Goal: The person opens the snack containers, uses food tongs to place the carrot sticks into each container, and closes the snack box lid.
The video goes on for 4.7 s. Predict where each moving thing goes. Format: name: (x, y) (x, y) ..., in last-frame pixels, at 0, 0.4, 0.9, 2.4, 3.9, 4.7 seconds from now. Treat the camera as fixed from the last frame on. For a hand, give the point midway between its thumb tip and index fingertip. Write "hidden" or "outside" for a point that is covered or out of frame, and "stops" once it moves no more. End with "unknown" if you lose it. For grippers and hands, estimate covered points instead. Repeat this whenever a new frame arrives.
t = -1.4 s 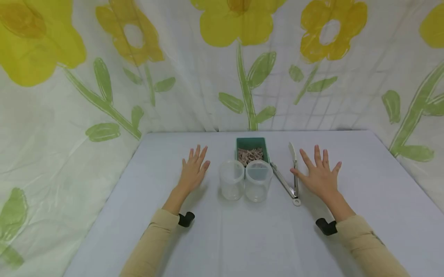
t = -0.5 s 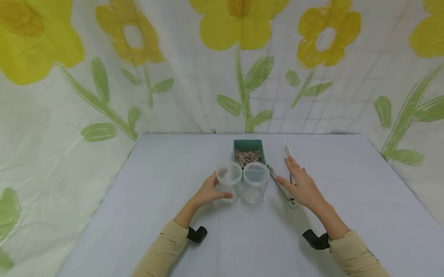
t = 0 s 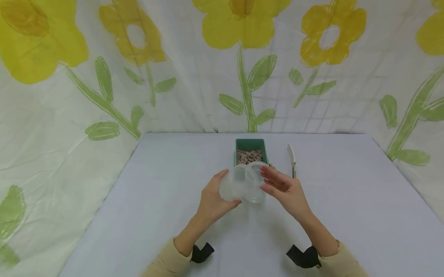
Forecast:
clear plastic jar: (232, 187) (242, 193) (243, 211) (244, 227) (228, 184) (228, 184)
clear round lid: (242, 180) (255, 186) (257, 209) (263, 194) (232, 218) (228, 221)
left hand: (231, 185) (238, 190) (245, 211) (242, 219) (225, 185) (225, 187)
right hand: (260, 177) (251, 183) (249, 204) (260, 192) (231, 218) (228, 219)

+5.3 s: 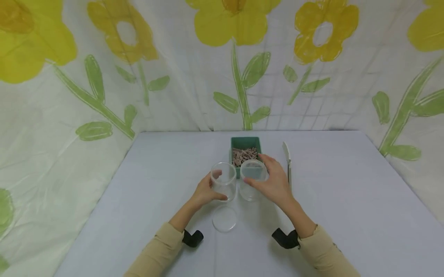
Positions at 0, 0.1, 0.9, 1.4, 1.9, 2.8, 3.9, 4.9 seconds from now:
clear plastic jar: (252, 184) (252, 184) (262, 185) (256, 194) (239, 226) (233, 209) (235, 207) (241, 214)
clear round lid: (253, 170) (253, 170) (266, 172) (262, 182) (249, 205) (247, 197) (250, 200) (248, 194)
left hand: (222, 185) (222, 184) (200, 187) (212, 193) (234, 218) (233, 209) (233, 212) (242, 214)
right hand: (248, 168) (249, 170) (262, 172) (257, 183) (246, 205) (249, 185) (243, 197) (248, 191)

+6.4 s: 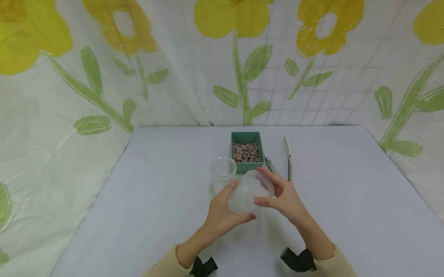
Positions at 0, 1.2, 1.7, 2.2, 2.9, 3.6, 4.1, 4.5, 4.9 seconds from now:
clear plastic jar: (246, 198) (260, 251) (265, 206) (259, 181) (256, 179) stops
clear round lid: (259, 186) (270, 230) (281, 177) (287, 185) (275, 208) (260, 216) (255, 215) stops
left hand: (245, 198) (255, 249) (264, 209) (256, 183) (248, 188) (220, 194) (213, 192) (208, 188) (206, 187)
right hand: (252, 183) (266, 226) (279, 177) (285, 184) (267, 207) (258, 215) (253, 215) stops

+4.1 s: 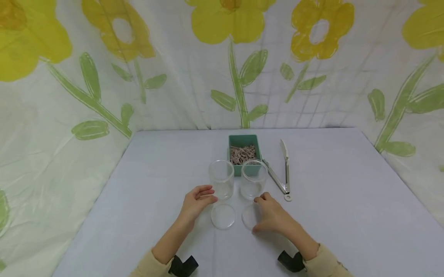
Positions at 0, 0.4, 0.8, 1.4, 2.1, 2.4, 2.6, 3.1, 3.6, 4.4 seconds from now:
clear plastic jar: (221, 180) (221, 180) (221, 180) (221, 180) (214, 177) (210, 177) (211, 174) (210, 174) (212, 172) (215, 172)
white-tipped metal tongs: (280, 173) (280, 173) (280, 173) (281, 175) (285, 160) (288, 147) (280, 140) (273, 145) (265, 144) (265, 144)
left hand: (211, 194) (206, 191) (205, 190) (210, 183) (208, 178) (206, 178) (207, 175) (205, 175) (209, 172) (210, 172)
right hand: (251, 217) (250, 217) (250, 218) (284, 169) (285, 167) (288, 151) (282, 146) (270, 144) (266, 150) (261, 149)

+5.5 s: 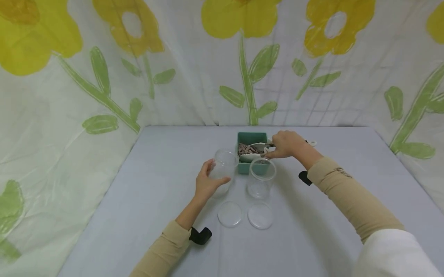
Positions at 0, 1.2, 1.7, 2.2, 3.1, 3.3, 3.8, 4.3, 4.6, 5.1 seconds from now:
clear plastic jar: (223, 168) (224, 158) (226, 154) (229, 153) (229, 159) (229, 159) (220, 167) (224, 166) stops
white-tipped metal tongs: (271, 149) (279, 144) (286, 140) (281, 142) (269, 144) (266, 143) (282, 135) (271, 145) (270, 146) (268, 146)
bunch of brownish snack sticks: (246, 151) (251, 140) (254, 135) (246, 138) (240, 153) (230, 164) (220, 168) stops
left hand: (218, 169) (221, 158) (223, 154) (226, 153) (227, 161) (227, 162) (217, 164) stops
right hand: (270, 154) (280, 145) (287, 144) (281, 145) (267, 146) (266, 144) (280, 138) (268, 149) (266, 148) (264, 149)

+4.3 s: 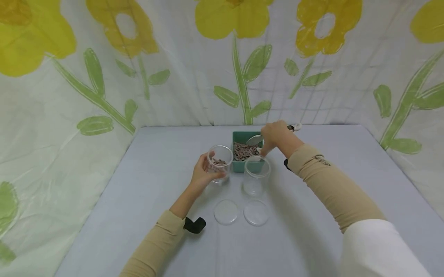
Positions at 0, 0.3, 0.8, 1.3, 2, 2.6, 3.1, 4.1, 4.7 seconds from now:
clear plastic jar: (219, 165) (218, 163) (219, 163) (218, 158) (220, 156) (216, 163) (218, 163) (221, 157) (222, 158)
white-tipped metal tongs: (266, 143) (264, 144) (262, 145) (268, 139) (260, 138) (270, 137) (262, 146) (274, 136) (262, 138)
bunch of brownish snack sticks: hidden hidden (243, 146) (244, 139) (228, 141) hidden hidden hidden hidden
bunch of brownish snack sticks: hidden hidden hidden hidden hidden hidden (240, 152) (246, 135) (228, 141)
left hand: (217, 163) (215, 162) (215, 161) (214, 156) (220, 153) (213, 162) (216, 162) (218, 154) (219, 156)
right hand: (263, 147) (260, 146) (259, 148) (267, 142) (260, 139) (268, 137) (261, 148) (278, 138) (262, 138)

